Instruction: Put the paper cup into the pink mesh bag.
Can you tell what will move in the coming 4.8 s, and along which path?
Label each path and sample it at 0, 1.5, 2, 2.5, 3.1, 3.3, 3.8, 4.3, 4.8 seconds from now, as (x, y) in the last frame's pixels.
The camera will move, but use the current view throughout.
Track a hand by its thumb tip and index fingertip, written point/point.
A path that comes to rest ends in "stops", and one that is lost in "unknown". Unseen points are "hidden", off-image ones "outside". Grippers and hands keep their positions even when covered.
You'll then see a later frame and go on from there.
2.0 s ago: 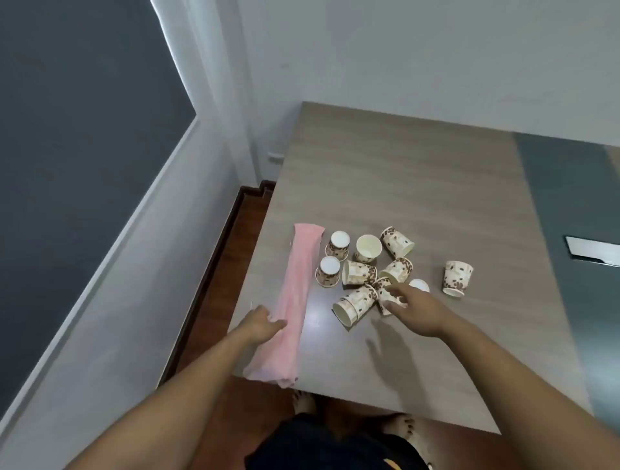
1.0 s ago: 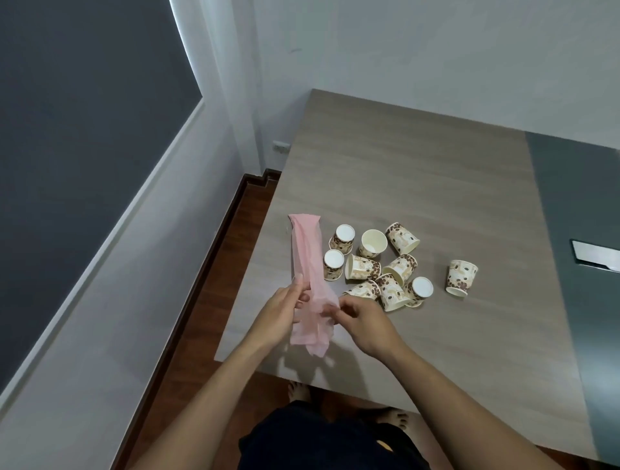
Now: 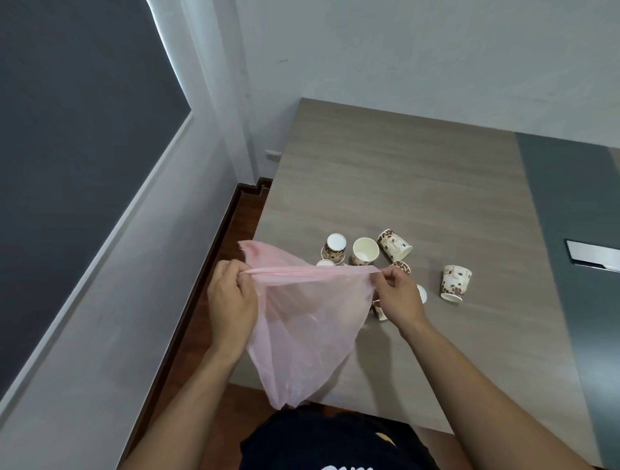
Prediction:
pink mesh bag: (302, 320) (345, 303) (334, 320) (332, 317) (328, 314) (328, 311) (322, 322) (311, 335) (317, 330)
patterned paper cup: (421, 295) (385, 295) (321, 295) (315, 297) (317, 302) (317, 300) hidden hidden hidden
patterned paper cup: (385, 300) (385, 300) (385, 300) (386, 303) (395, 292) (364, 297) (304, 313) (306, 334) (306, 328)
patterned paper cup: (356, 307) (356, 307) (356, 307) (356, 307) (356, 307) (357, 311) (359, 322) (361, 334) (380, 314)
left hand: (237, 279)/(248, 283) (318, 252)/(320, 276) (305, 270)/(313, 290) (298, 273)/(304, 295) (300, 267)/(302, 279) (300, 264)/(302, 270) (290, 271)/(297, 281) (279, 294)/(288, 305) (285, 286)/(295, 296)
right hand: (374, 274)/(373, 281) (399, 278)/(388, 287) (338, 298)/(337, 295) (390, 285)/(396, 305) (407, 294)/(398, 301) (379, 294)/(373, 295) (365, 284)/(358, 294) (375, 340)/(359, 319) (380, 330)/(399, 315)

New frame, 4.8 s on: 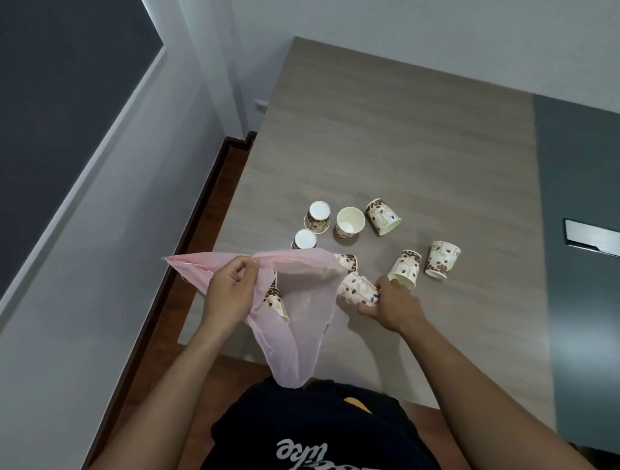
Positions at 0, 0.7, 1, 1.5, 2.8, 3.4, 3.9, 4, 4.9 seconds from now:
pink mesh bag: (285, 308) (294, 301) (301, 301) (299, 301) (312, 272) (315, 267) (299, 277) (301, 279) (268, 260)
patterned paper cup: (276, 303) (289, 305) (294, 305) (303, 306) hidden hidden hidden hidden hidden
patterned paper cup: (359, 289) (316, 290) (312, 283) (303, 277) hidden hidden hidden hidden hidden
patterned paper cup: hidden hidden (356, 304) (357, 303) (329, 286) hidden hidden hidden hidden
patterned paper cup: (345, 263) (345, 263) (345, 263) (345, 263) hidden hidden (348, 287) (353, 290) (262, 260)
left hand: (253, 260)/(263, 271) (289, 245)/(296, 254) (292, 246)/(298, 255) (270, 247)/(271, 256) (280, 218)/(294, 229) (264, 228)/(274, 243) (251, 236)/(264, 246) (251, 239)/(266, 247) (232, 220)/(247, 232)
right hand: (356, 306)/(378, 291) (305, 301)/(315, 283) (346, 286)/(352, 291) (350, 311)/(362, 290) (339, 281)/(338, 288) (382, 247)/(366, 272) (342, 304)/(345, 278) (347, 304)/(357, 283) (284, 252)/(280, 243)

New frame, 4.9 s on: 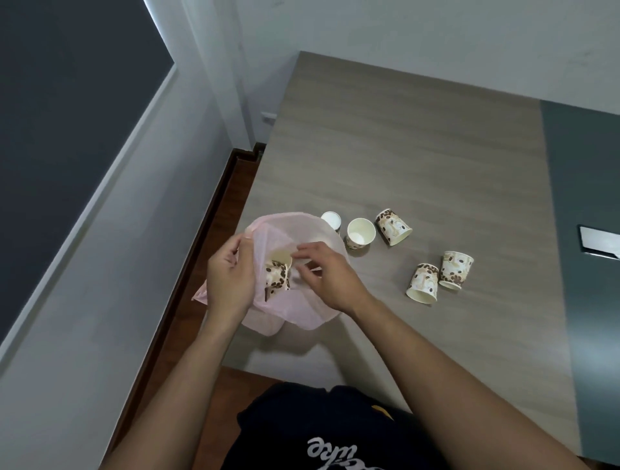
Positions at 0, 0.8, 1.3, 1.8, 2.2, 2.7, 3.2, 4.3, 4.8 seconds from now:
pink mesh bag: (283, 276) (263, 264) (274, 266) (296, 271) (327, 276) (346, 275) (348, 269) (387, 271) (372, 278)
patterned paper cup: hidden hidden (338, 229) (298, 269) hidden hidden hidden hidden hidden
patterned paper cup: (423, 283) (423, 283) (423, 283) (423, 283) (423, 283) (408, 293) (374, 266) (394, 269) (386, 273)
patterned paper cup: (455, 269) (455, 269) (455, 269) (455, 269) (455, 269) (455, 269) (455, 269) (453, 267) (432, 299)
left hand: (246, 237)/(262, 248) (225, 223)/(241, 226) (251, 217)/(266, 225) (281, 221)/(296, 224) (314, 224)/(330, 231) (330, 233)/(344, 241) (323, 222)/(332, 240) (359, 225)/(372, 234) (327, 239)/(339, 249)
right hand: (297, 267)/(292, 257) (319, 271)/(322, 249) (356, 214)/(348, 226) (322, 268)/(314, 256) (403, 270)/(404, 262) (395, 309)/(404, 305) (385, 268)/(385, 262) (448, 271)/(463, 253) (427, 287)/(451, 285)

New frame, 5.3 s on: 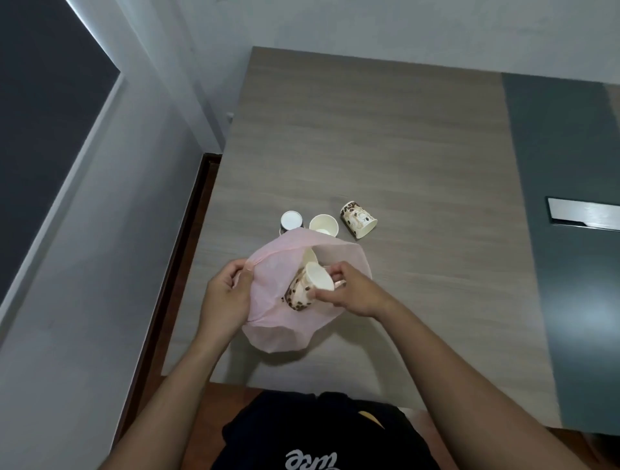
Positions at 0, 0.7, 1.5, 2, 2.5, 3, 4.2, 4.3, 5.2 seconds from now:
pink mesh bag: (295, 291) (283, 293) (277, 289) (277, 289) (263, 295) (273, 289) (264, 300) (260, 303) (249, 303)
patterned paper cup: (324, 227) (324, 227) (324, 229) (323, 210) (271, 270) hidden hidden hidden hidden
patterned paper cup: (358, 219) (358, 219) (358, 219) (358, 219) (358, 219) (353, 215) (286, 301) (280, 292) hidden
left hand: (247, 264)/(257, 266) (254, 268)/(269, 258) (250, 256)/(258, 262) (243, 261)/(241, 240) (237, 260)/(238, 233) (247, 254)/(246, 232) (250, 274)/(249, 241) (245, 275)/(246, 243) (223, 286)/(225, 253)
right hand: (309, 296)/(324, 278) (294, 288)/(319, 297) (338, 249)/(332, 236) (328, 222)/(335, 225) (264, 287)/(269, 274) (338, 226)/(342, 220) (283, 290)/(285, 307) (269, 305)/(278, 325) (302, 252)/(299, 251)

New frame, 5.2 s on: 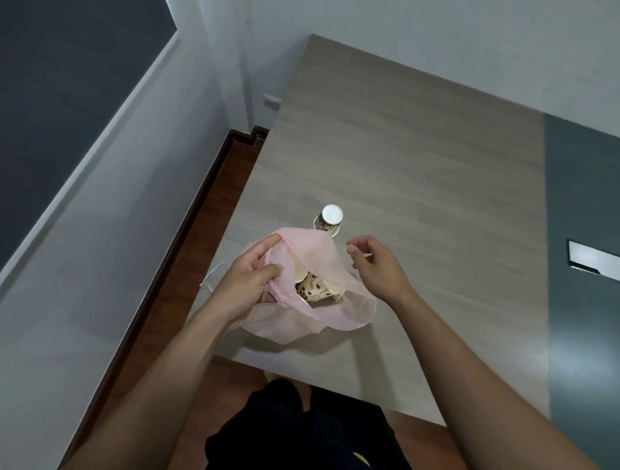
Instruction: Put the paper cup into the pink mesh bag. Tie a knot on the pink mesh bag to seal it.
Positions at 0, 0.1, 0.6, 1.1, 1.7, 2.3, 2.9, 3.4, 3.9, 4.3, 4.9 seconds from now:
pink mesh bag: (300, 288) (301, 286) (305, 284) (313, 282) (316, 291) (334, 274) (313, 293) (338, 254) (374, 233) (368, 246) (365, 261)
patterned paper cup: (329, 220) (329, 220) (319, 221) (322, 236) (334, 266) hidden hidden hidden hidden hidden hidden
left hand: (278, 266)/(284, 234) (278, 262)/(282, 231) (271, 267)/(279, 240) (273, 263)/(285, 237) (291, 264)/(300, 229) (313, 230)/(328, 191) (330, 218)/(365, 187) (252, 190)/(293, 180) (255, 162)/(277, 152) (276, 170)/(278, 177) (268, 180)/(269, 180)
right hand: (353, 248)/(349, 246) (348, 238)/(347, 232) (330, 237)/(326, 213) (328, 245)/(316, 223) (358, 252)/(348, 257) (357, 263)/(359, 245) (356, 238)/(385, 219) (466, 272)/(469, 277) (544, 234)/(522, 225) (500, 247)/(485, 238) (509, 238)/(497, 253)

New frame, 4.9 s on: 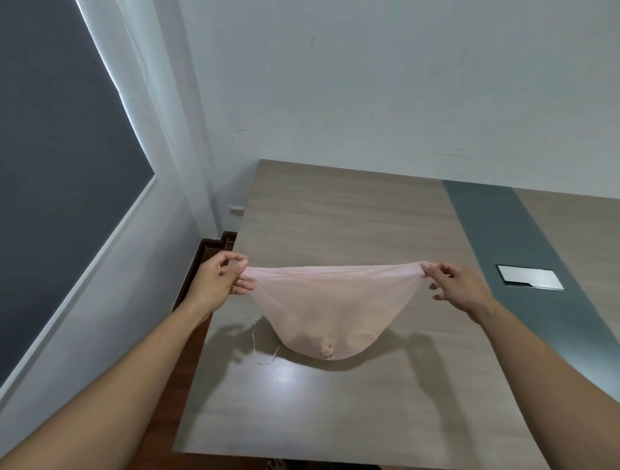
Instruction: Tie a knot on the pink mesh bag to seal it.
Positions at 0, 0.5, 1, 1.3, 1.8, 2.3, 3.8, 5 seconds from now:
pink mesh bag: (331, 308) (336, 321) (334, 326) (335, 325) (333, 330) (321, 324) (320, 339) (319, 343)
left hand: (244, 262)/(245, 263) (244, 284)/(252, 277) (254, 277)/(262, 277) (256, 286)/(263, 286) (264, 296)/(259, 302) (257, 265)/(278, 271) (317, 289)/(320, 306) (294, 247)/(310, 259)
right hand: (425, 265)/(424, 278) (429, 270)/(429, 272) (430, 272)/(419, 279) (429, 271)/(420, 278) (410, 276)/(413, 298) (416, 289)/(415, 308) (377, 258)/(376, 251) (303, 314)/(319, 322)

